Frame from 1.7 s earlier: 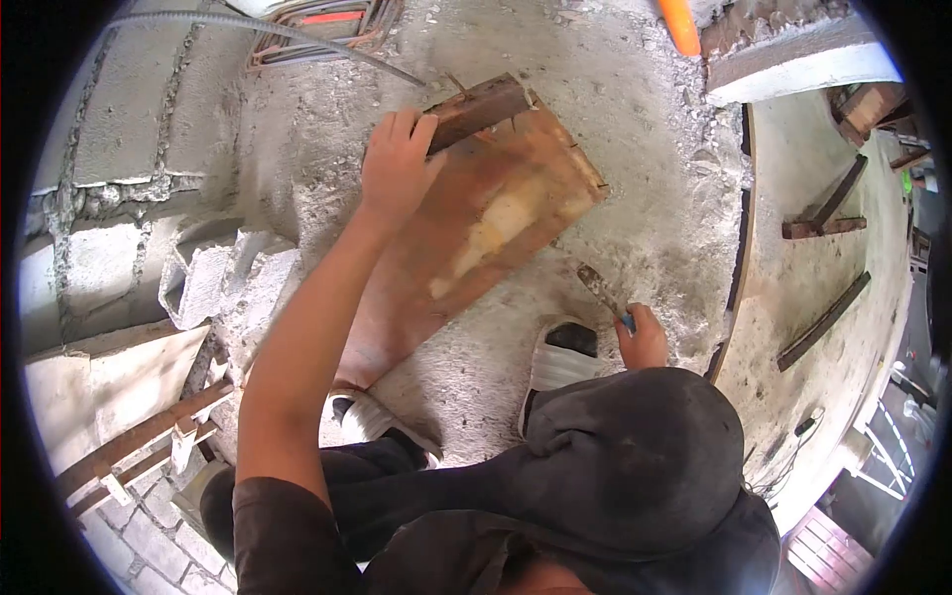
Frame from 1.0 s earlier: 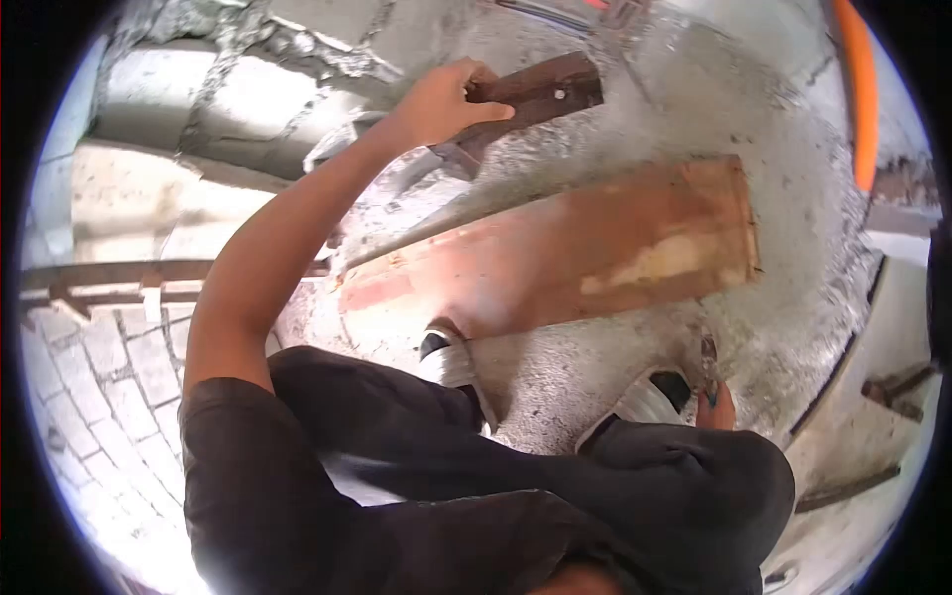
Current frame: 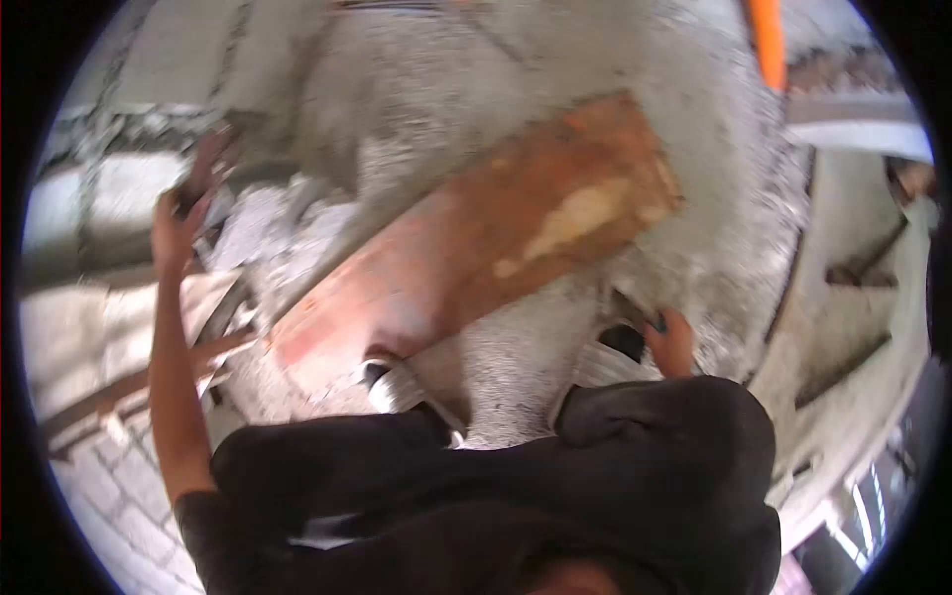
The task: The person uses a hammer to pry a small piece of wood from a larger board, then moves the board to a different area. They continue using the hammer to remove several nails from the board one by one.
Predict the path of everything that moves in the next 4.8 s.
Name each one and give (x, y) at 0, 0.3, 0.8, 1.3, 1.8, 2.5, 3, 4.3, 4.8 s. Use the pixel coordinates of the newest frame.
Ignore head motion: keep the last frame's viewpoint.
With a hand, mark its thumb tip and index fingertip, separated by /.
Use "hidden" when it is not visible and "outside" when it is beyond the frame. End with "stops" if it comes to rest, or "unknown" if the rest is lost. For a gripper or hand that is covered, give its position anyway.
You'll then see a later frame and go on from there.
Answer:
claw hammer with blue band: (649, 318) (683, 307) (678, 303) (703, 285) (692, 185) (686, 180) (686, 184) (691, 275) hidden
large reddish plywood board: (476, 238) (476, 238) (476, 238) (476, 238) (490, 237) (488, 239) (482, 242) (453, 226) (436, 250)
left hand: (201, 199)/(184, 188) (201, 190)/(184, 183) (197, 177)/(176, 162) (529, 143)/(508, 125) (552, 125)/(524, 140) (549, 125)/(523, 139) (548, 126)/(522, 140) (522, 102)/(498, 105) (325, 319)/(316, 312)
right hand: (647, 326)/(660, 311) (675, 313)/(690, 304) (671, 305)/(689, 291) (695, 273)/(704, 268) (679, 147)/(686, 159) (663, 144)/(675, 154) (671, 146)/(682, 152) (678, 264)/(682, 263) (559, 214)/(572, 209)

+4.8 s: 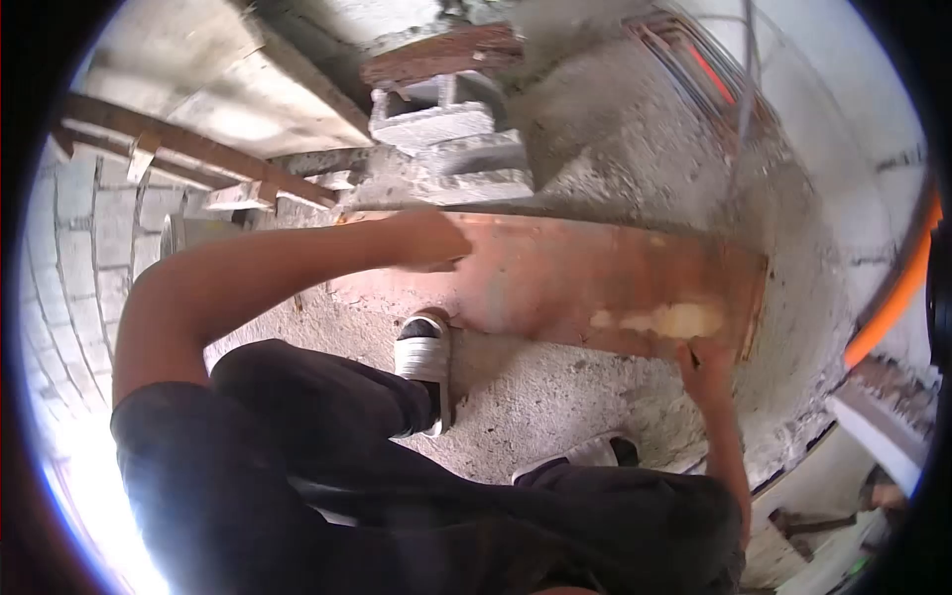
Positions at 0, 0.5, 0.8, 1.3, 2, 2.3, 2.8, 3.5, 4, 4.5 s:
short brown wood block: hidden hidden hidden hidden (192, 206) (192, 206) (192, 206) (192, 206) (211, 192) (163, 205)
left hand: (452, 268)/(446, 255) (284, 396)/(281, 396) (205, 447)/(218, 455) (183, 569)/(199, 576) (138, 403)/(149, 417) (126, 386)/(139, 395) (150, 322)/(163, 335) (155, 284)/(165, 292) (150, 275)/(158, 285) (165, 283)/(173, 295)
right hand: (682, 350)/(691, 353) (649, 504)/(653, 480) (610, 546)/(628, 539) unknown

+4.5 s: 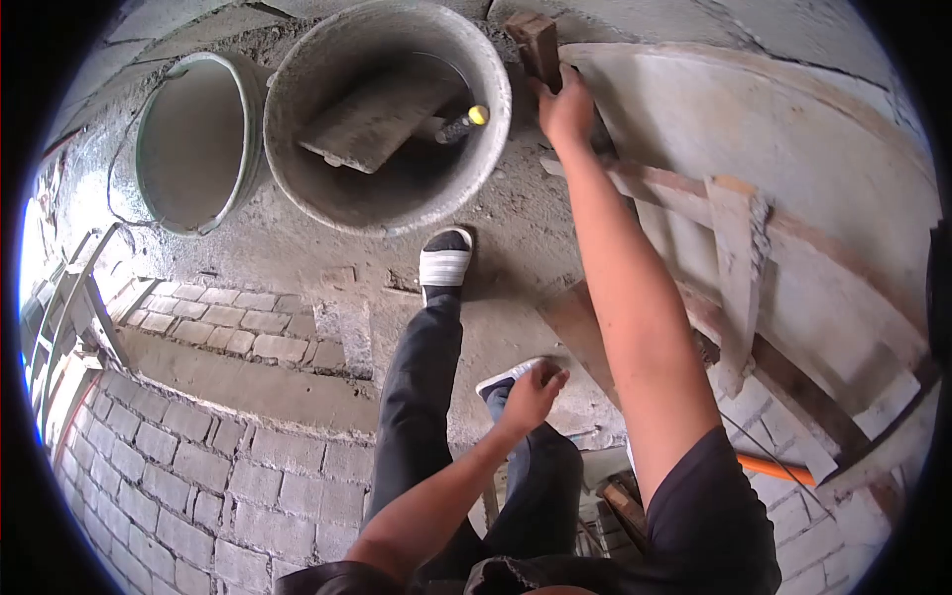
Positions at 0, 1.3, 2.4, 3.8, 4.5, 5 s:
short brown wood block: (556, 77) (571, 589) (634, 443) (629, 415) (620, 413) (620, 413)
left hand: (567, 373)/(556, 379) (545, 575)/(533, 568) (646, 414)/(646, 405) (645, 395)/(643, 382) stops
right hand: (533, 83)/(558, 67) outside/(569, 588) (634, 443)/(629, 445) (626, 418)/(630, 414) (625, 425)/(625, 422) (582, 433)/(579, 437)

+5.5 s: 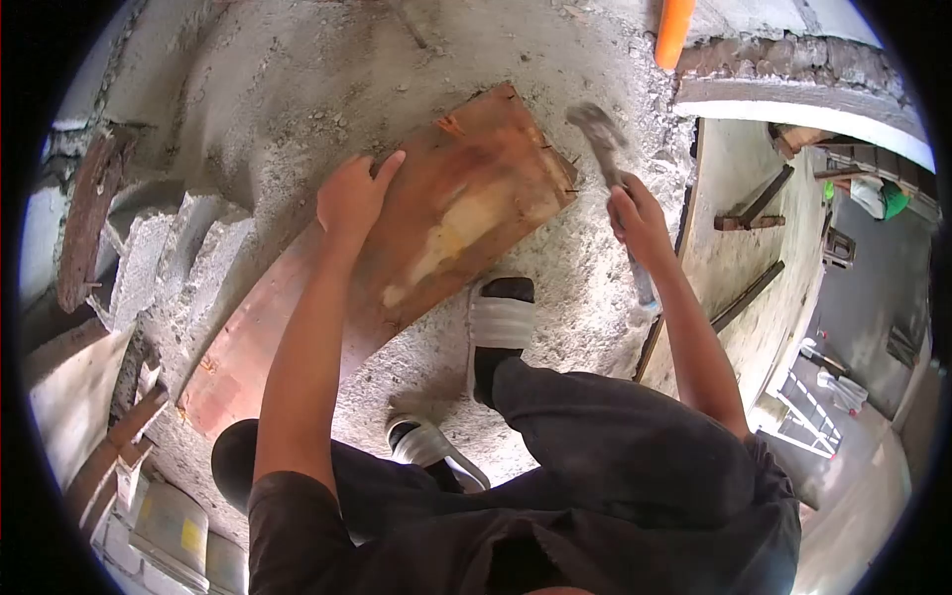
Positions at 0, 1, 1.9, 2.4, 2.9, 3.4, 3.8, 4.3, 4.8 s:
claw hammer with blue band: (623, 201) (578, 161) (583, 169) (577, 162) (587, 157) (571, 164) (586, 162) (603, 157) (566, 176)
right hand: (613, 189)/(604, 196) (572, 136)/(560, 152) (563, 140)/(571, 147) (566, 143)/(565, 152) (584, 134)/(573, 149) (565, 138)/(566, 147) (582, 126)/(575, 142) (603, 130)/(586, 145) (565, 141)/(562, 151)

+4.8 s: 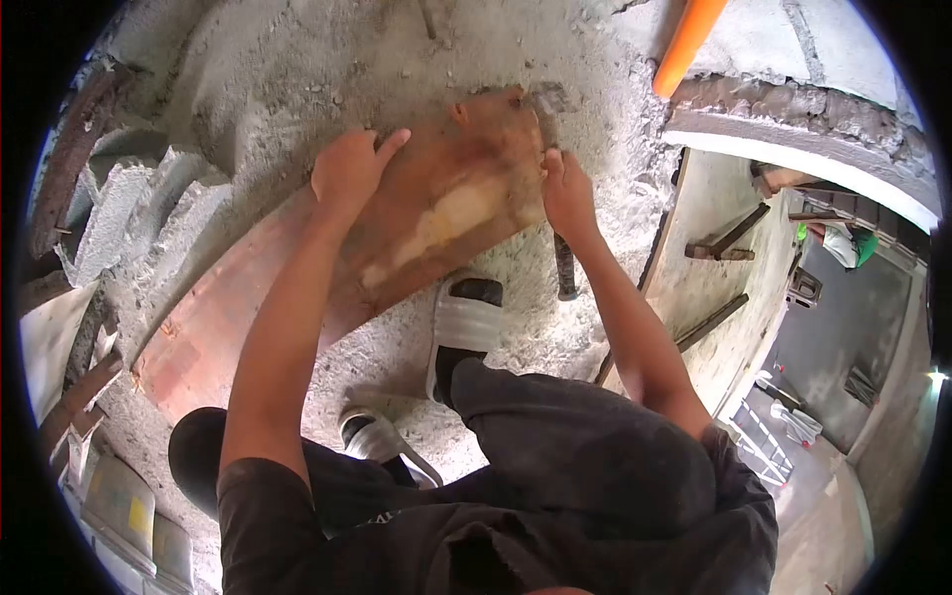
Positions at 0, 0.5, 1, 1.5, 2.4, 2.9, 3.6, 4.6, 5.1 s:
claw hammer with blue band: (556, 184) (572, 176) (554, 187) (574, 238) (579, 224) (601, 221) (583, 227) (588, 220) (600, 240)
large reddish plywood board: (351, 242) (351, 241) (356, 239) (363, 237) (381, 222) (381, 223) (380, 222) (382, 223) (380, 214)
left hand: (408, 135)/(369, 157) (407, 135)/(367, 157) (410, 135)/(367, 150) (411, 131)/(369, 152) (427, 117)/(382, 133) (427, 121)/(383, 138) (430, 116)/(386, 134) (425, 117)/(382, 135) (413, 105)/(372, 121)
right hand: (561, 150)/(554, 159) (584, 153)/(563, 163) (562, 154)/(546, 168) (584, 220)/(563, 230) (595, 193)/(569, 207) (618, 192)/(590, 202) (600, 193)/(572, 209) (603, 198)/(579, 206) (617, 216)/(593, 224)

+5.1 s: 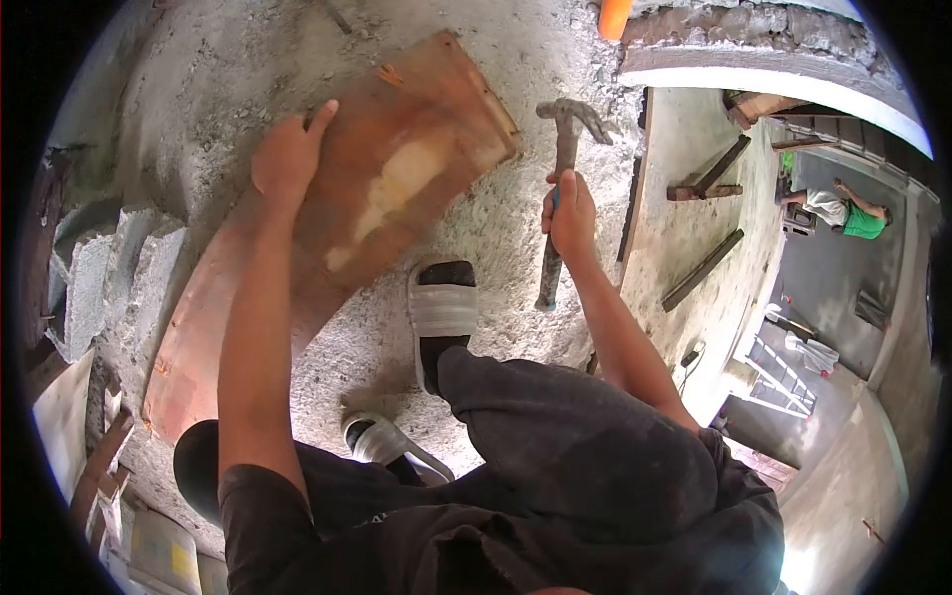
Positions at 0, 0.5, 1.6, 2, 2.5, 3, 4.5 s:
claw hammer with blue band: (559, 199) (554, 197) (558, 212) (572, 184) (596, 175) (547, 195) (554, 248)
large reddish plywood board: (327, 220) (321, 207) (328, 201) (325, 202) (326, 203) (323, 203) (348, 213)
left hand: (334, 105)/(302, 131) (322, 94)/(291, 124) (330, 86)/(294, 116) (326, 88)/(292, 118) (327, 92)/(291, 115) (327, 90)/(292, 123) (362, 144)/(314, 123)
right hand: (572, 170)/(549, 183) (564, 168)/(540, 185) (537, 243)/(545, 260) (573, 198)/(553, 237) (592, 194)/(561, 231) (549, 206)/(529, 247) (567, 46)/(556, 57)

